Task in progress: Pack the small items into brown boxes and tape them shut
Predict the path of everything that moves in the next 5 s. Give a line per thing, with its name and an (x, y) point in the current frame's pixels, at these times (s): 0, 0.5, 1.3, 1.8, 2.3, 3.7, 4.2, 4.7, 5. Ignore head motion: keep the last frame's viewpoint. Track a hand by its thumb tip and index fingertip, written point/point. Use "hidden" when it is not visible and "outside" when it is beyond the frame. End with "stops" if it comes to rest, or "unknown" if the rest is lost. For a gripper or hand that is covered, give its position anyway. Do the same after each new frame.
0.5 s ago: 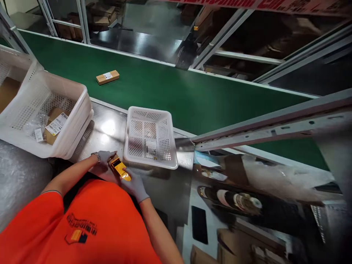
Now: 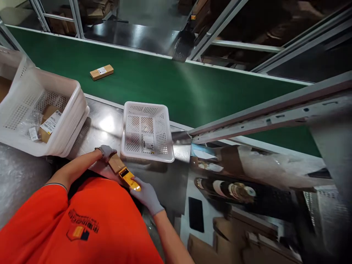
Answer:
yellow tape dispenser: (129, 179) (122, 174) (110, 165) (113, 166) (118, 169) (160, 184) stops
small brown cardboard box: (115, 164) (110, 158) (101, 158) (105, 161) (110, 163) (110, 159) (108, 162) (107, 160) (107, 158)
white shipping label: (149, 144) (149, 144) (149, 144) (149, 144) (149, 144) (149, 144) (142, 144) (144, 161) (139, 164)
left hand: (105, 162)/(114, 154) (118, 171)/(122, 166) (104, 166)/(107, 157) (104, 168)/(110, 152) (107, 168)/(113, 156) (112, 167)/(107, 153) (112, 176)/(108, 158) (107, 174)/(108, 156) (110, 167)/(109, 153)

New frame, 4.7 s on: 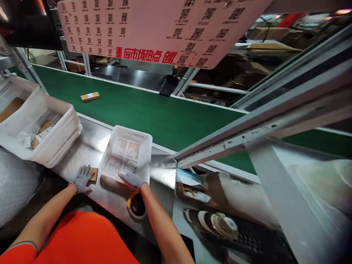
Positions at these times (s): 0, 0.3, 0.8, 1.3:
small brown cardboard box: (92, 175) (92, 173) (84, 170) (84, 170)
white shipping label: (125, 179) (118, 180) (97, 196) (78, 237)
left hand: (90, 191)/(94, 172) (93, 183)/(95, 169) (93, 202)/(93, 202) (68, 250)/(66, 242)
right hand: (118, 176)/(122, 181) (121, 184)/(117, 184) (108, 193)/(108, 187) (98, 236)/(96, 237)

